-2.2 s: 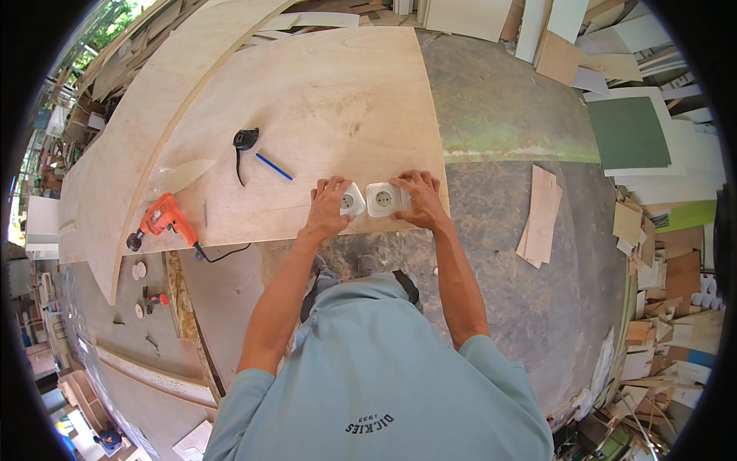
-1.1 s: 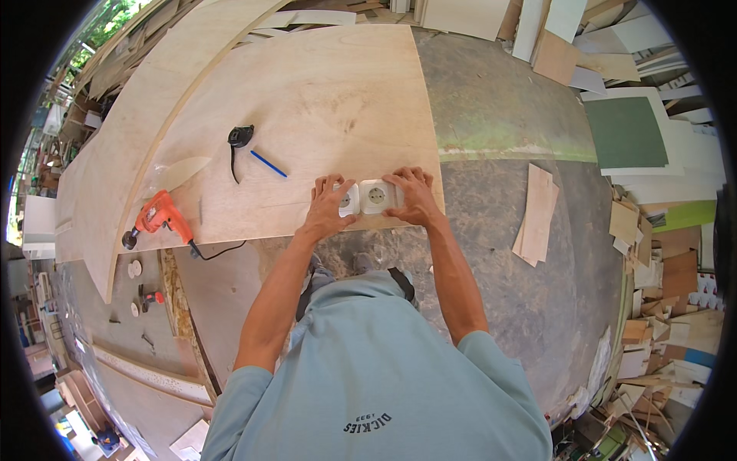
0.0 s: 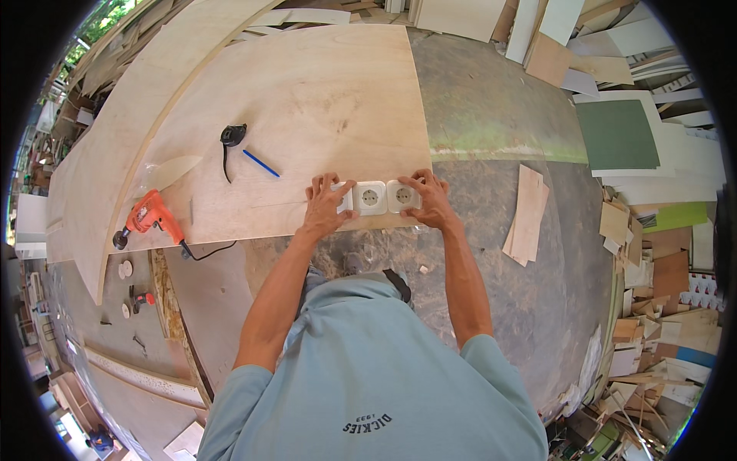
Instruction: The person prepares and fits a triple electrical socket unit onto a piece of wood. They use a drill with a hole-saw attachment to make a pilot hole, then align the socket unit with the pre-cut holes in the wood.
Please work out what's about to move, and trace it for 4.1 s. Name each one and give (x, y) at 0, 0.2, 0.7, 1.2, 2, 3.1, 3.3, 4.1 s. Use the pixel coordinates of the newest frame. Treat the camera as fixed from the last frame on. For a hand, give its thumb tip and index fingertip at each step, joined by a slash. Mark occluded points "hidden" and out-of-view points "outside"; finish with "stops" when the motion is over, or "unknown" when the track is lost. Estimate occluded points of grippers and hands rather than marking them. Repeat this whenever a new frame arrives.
left hand: (353, 219)/(353, 185) (353, 218)/(352, 185) (354, 219)/(351, 186) (353, 218)/(346, 183) (343, 213)/(339, 182) (376, 212)/(361, 181) stops

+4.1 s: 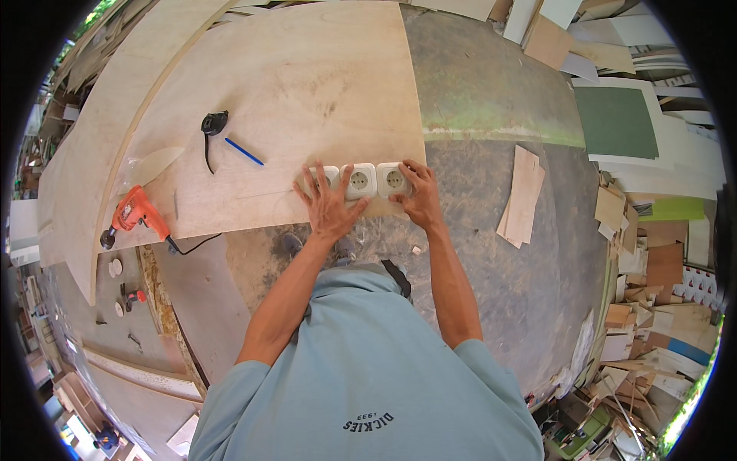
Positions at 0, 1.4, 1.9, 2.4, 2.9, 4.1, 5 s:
white square socket: (327, 181) (328, 181) (324, 185) (323, 194) stops
left hand: (366, 199)/(350, 167) (357, 198)/(325, 159) (329, 203)/(313, 168) (329, 214)/(308, 185) (328, 214)/(308, 188) (337, 217)/(312, 183) (338, 213)/(301, 185)

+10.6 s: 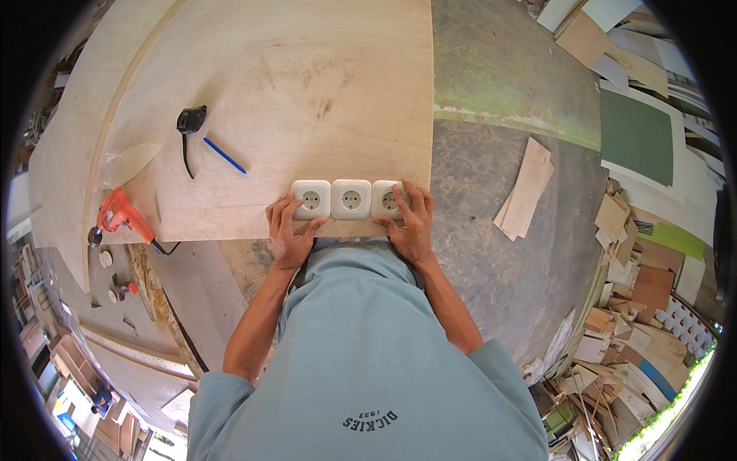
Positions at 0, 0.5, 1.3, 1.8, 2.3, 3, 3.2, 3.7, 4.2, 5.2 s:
left hand: (324, 219)/(302, 200) (323, 219)/(302, 201) (332, 220)/(306, 199) (316, 218)/(284, 203) (232, 303)/(237, 300) (362, 344)/(360, 340) (359, 332)/(357, 327) (338, 321)/(337, 314) (314, 335)/(317, 325) (318, 319)/(321, 310)
right hand: (379, 221)/(392, 188) (378, 221)/(393, 188) (384, 219)/(398, 185) (392, 203)/(410, 170) (279, 235)/(268, 209) (247, 379)/(244, 377) (268, 364)/(262, 361) (269, 336)/(259, 338) (272, 339)/(266, 331) (285, 333)/(266, 330)

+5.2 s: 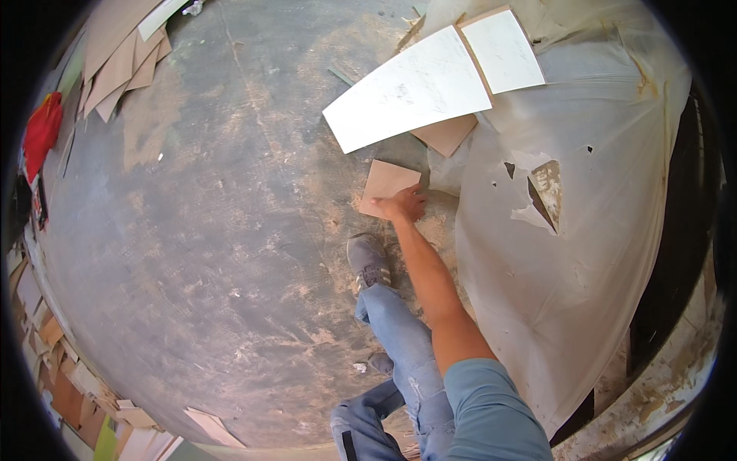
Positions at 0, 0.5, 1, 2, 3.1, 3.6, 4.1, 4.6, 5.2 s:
white rectangular wooden board: (502, 51) (502, 51) (245, 299) outside outside outside outside outside outside
small brown square board: (388, 188) (401, 171) (401, 171) hidden hidden hidden hidden hidden hidden
left hand: (345, 448)/(344, 445) (354, 456)/(356, 454) outside outside outside outside outside stops
right hand: (376, 200)/(420, 189) (445, 124)/(458, 126) (349, 247)/(364, 229) outside outside outside outside outside outside

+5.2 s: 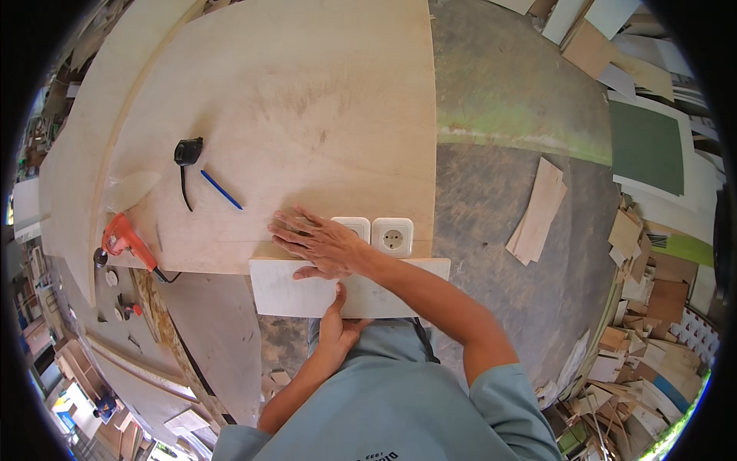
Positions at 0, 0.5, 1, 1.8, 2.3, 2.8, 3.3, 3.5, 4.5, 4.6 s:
right hand: (299, 278)/(278, 238) (425, 264)/(415, 222) (315, 267)/(295, 243) (319, 240)/(300, 244) (315, 208)/(293, 215) (314, 229)/(297, 238) (314, 221)/(294, 231) (316, 220)/(294, 222) (409, 246)/(406, 206) (414, 251)/(413, 212)

